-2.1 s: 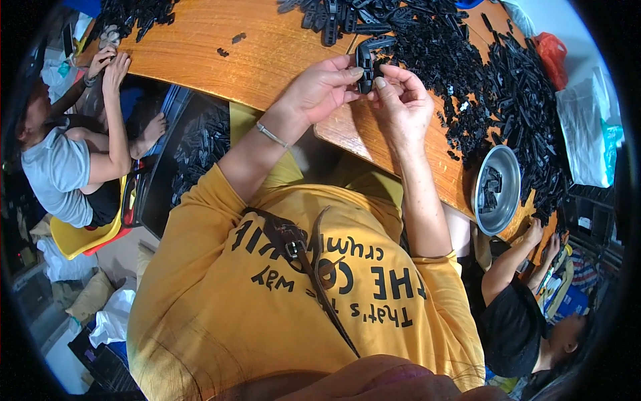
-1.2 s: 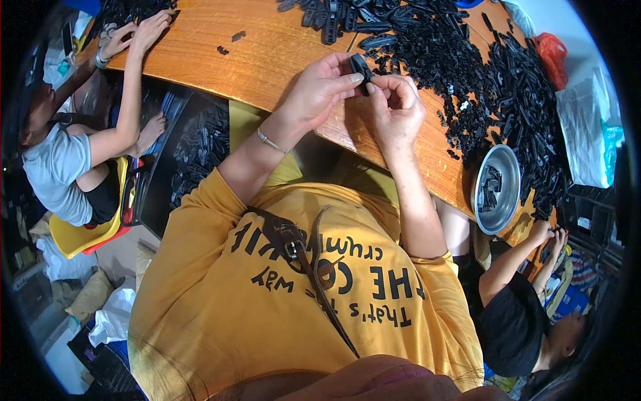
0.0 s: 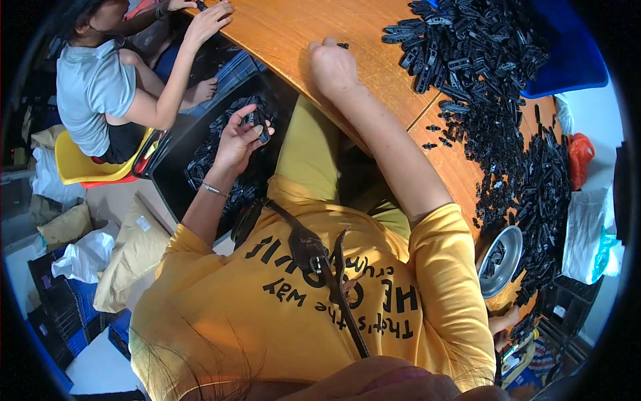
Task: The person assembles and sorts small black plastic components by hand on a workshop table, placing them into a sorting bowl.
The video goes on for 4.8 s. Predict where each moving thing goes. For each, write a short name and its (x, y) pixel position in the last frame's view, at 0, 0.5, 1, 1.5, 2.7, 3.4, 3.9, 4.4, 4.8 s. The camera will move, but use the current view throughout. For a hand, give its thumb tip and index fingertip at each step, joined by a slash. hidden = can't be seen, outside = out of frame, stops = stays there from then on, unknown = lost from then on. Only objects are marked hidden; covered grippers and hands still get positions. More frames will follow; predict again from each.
black plastic clip: (259, 122) (236, 139) hidden hidden hidden hidden hidden hidden hidden
black plastic clip: hidden hidden hidden hidden (421, 86) (425, 93) (448, 109) (456, 121) (451, 115)
small black plastic insert: hidden hidden (428, 144) (428, 144) (428, 144) (428, 148) (453, 134) (464, 134) (463, 133)
left hand: (260, 126)/(256, 109) (240, 137)/(236, 129) (236, 140)/(235, 133) (233, 137)/(238, 129) (413, 85)/(427, 83) (419, 91)/(427, 87) (447, 108)/(449, 97) (455, 122)/(457, 105) (452, 106)/(459, 102)
right hand: (317, 61)/(318, 54) (347, 52)/(344, 47) (398, 183)/(401, 178) (428, 258)/(427, 257) (420, 244)/(422, 240) (434, 151)/(435, 142) (450, 135)/(461, 141) (463, 136)/(472, 138) (463, 140)/(471, 142)

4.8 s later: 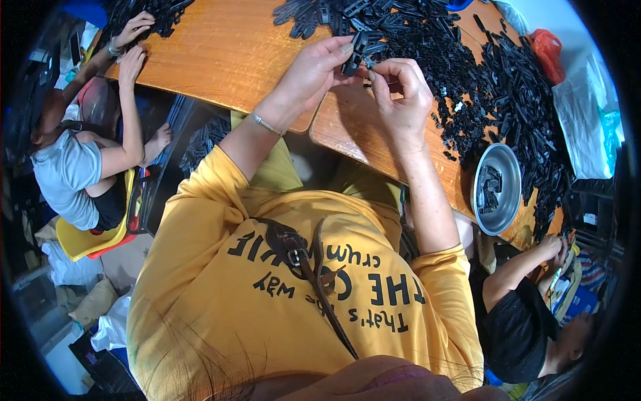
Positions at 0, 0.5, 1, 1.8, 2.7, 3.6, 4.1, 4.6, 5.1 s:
black plastic clip: (355, 55) (351, 73) (339, 95) hidden hidden hidden hidden hidden hidden
black plastic clip: hidden hidden hidden hidden (317, 39) (334, 64) (320, 88) hidden hidden
small black plastic insert: hidden hidden hidden (351, 82) (346, 68) hidden hidden hidden hidden
small black plastic insert: hidden hidden hidden hidden hidden hidden hidden (373, 87) (372, 104)
left hand: (348, 46)/(359, 39) (354, 52)/(365, 64) (341, 103)/(349, 87) (283, 49)/(275, 43) (309, 44)/(315, 38) (330, 48)/(346, 50) (320, 97)/(331, 79) (281, 75)/(281, 65) (367, 54)/(356, 48)
right hand: (375, 72)/(380, 69) (375, 80)/(375, 74) (338, 111)/(352, 101) (357, 81)/(359, 78) (345, 73)/(359, 71) (357, 66)/(359, 61) (323, 100)/(338, 89) (378, 93)/(381, 84) (380, 110)/(384, 104)

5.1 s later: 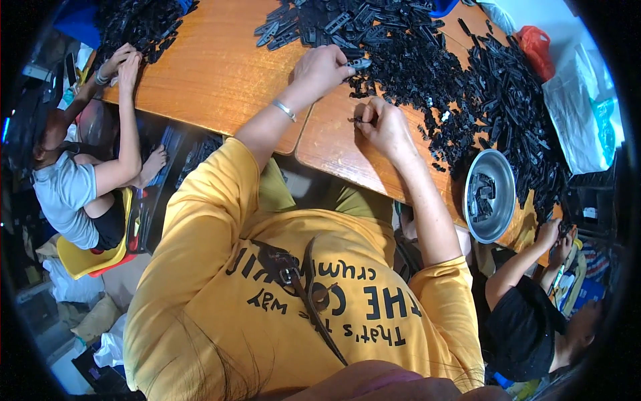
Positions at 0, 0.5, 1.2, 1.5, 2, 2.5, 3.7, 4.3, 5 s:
black plastic clip: (357, 65) (357, 68) (363, 81) (360, 87) (317, 117) hidden hidden hidden hidden
small black plastic insert: (357, 120) (367, 85) (375, 88) hidden hidden hidden hidden hidden hidden
black plastic clip: hidden hidden hidden hidden hidden hidden (313, 67) (312, 65) (310, 86)
small black plastic insert: hidden hidden hidden hidden hidden (338, 81) (332, 67) (324, 69) hidden
left hand: (350, 70)/(339, 64) (349, 73)/(348, 63) (361, 91)/(366, 77) (360, 97)/(366, 82) (312, 128)/(316, 116) (275, 79)/(278, 71) (312, 63)/(314, 48) (304, 61)/(315, 47) (310, 64)/(326, 74)
right hand: (365, 126)/(369, 120) (370, 93)/(377, 91) (380, 94)/(384, 91) (380, 99)/(378, 95) (315, 134)/(326, 121) (347, 83)/(341, 79) (336, 74)/(342, 71) (331, 78)/(337, 75) (332, 87)/(330, 82)

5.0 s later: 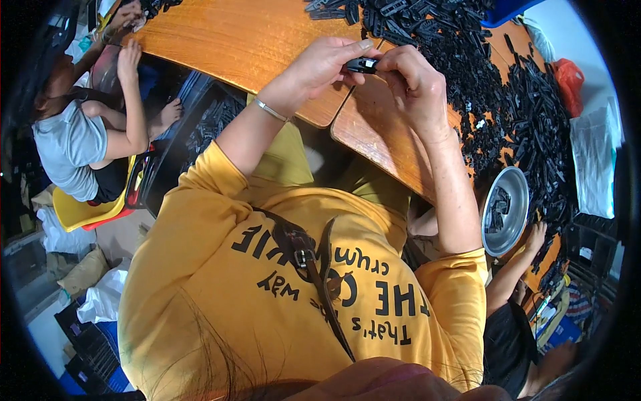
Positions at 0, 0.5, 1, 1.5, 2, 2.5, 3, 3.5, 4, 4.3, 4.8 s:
black plastic clip: (362, 65) (345, 89) hidden hidden hidden hidden hidden hidden hidden hidden hidden
black plastic clip: hidden hidden hidden (354, 19) (364, 40) (371, 41) (376, 50) (375, 72) (367, 65) (364, 63) (270, 104)
small black plastic insert: hidden hidden hidden hidden (396, 76) (397, 53) (388, 58) hidden hidden hidden hidden
left hand: (366, 43)/(378, 57) (346, 95)/(357, 81) (262, 76)/(267, 64) (351, 13)/(360, 12) (357, 39)/(358, 28) (367, 47)/(372, 37) (381, 61)/(388, 46) (369, 70)/(385, 60) (365, 73)/(374, 55) (365, 77)/(372, 57) (273, 102)/(281, 85)
right hand: (386, 72)/(386, 66) (346, 102)/(361, 95) (406, 75)/(405, 67) (410, 73)/(406, 69) (400, 78)/(401, 72) (397, 64)/(403, 58) (393, 64)/(400, 60) (387, 65)/(394, 62) (378, 72)/(386, 70) (371, 80)/(380, 76) (327, 108)/(338, 104)

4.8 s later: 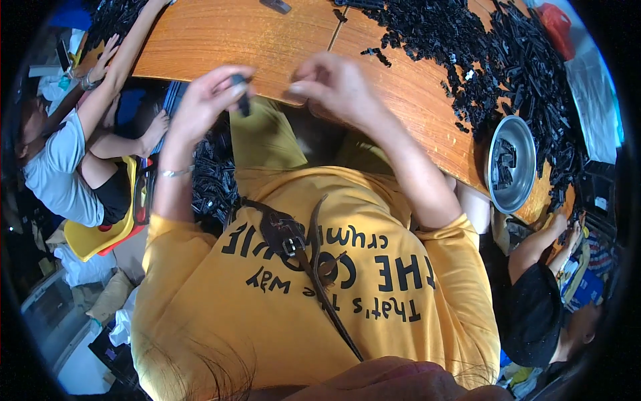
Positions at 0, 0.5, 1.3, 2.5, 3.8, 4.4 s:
black plastic clip: (275, 4) (281, 8) (317, 17) (322, 28) (221, 79) hidden
small black plastic insert: hidden (371, 53) (332, 19) hidden hidden hidden
left hand: (244, 91)/(250, 74) (271, 13)/(277, 0) (325, 26)/(328, 12) (314, 31)/(318, 9) (221, 86)/(228, 73) outside
right hand: (298, 84)/(310, 78) (380, 54)/(374, 47) (336, 25)/(345, 21) (332, 34)/(338, 29) (282, 69)/(293, 64) (344, 22)/(346, 18)

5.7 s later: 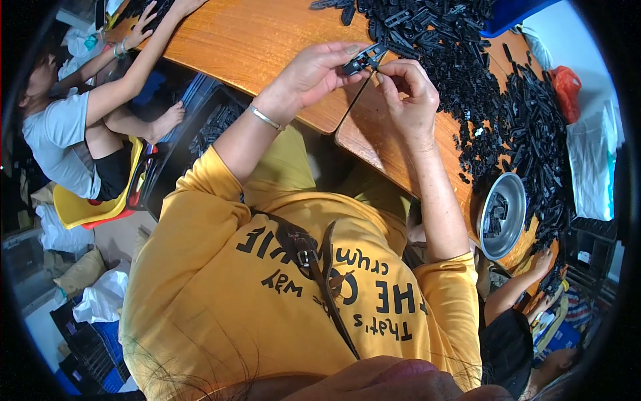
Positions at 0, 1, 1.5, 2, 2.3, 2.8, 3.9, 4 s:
black plastic clip: (364, 59) (365, 68) (364, 69) (328, 75) (303, 86) hidden hidden hidden
small black plastic insert: hidden hidden hidden hidden hidden (403, 107) (394, 63) (398, 57)
left hand: (350, 48)/(367, 49) (363, 75)/(372, 58) (363, 75)/(371, 58) (333, 84)/(338, 77) (302, 78)/(313, 75) (333, 25)/(321, 15) (370, 42)/(377, 37) (374, 45)/(383, 37)
right hand: (380, 75)/(383, 71) (374, 78)/(379, 76) (375, 81)/(379, 78) (318, 99)/(337, 100) (312, 105)/(323, 104) (408, 112)/(410, 104) (394, 72)/(400, 72) (398, 66)/(405, 67)

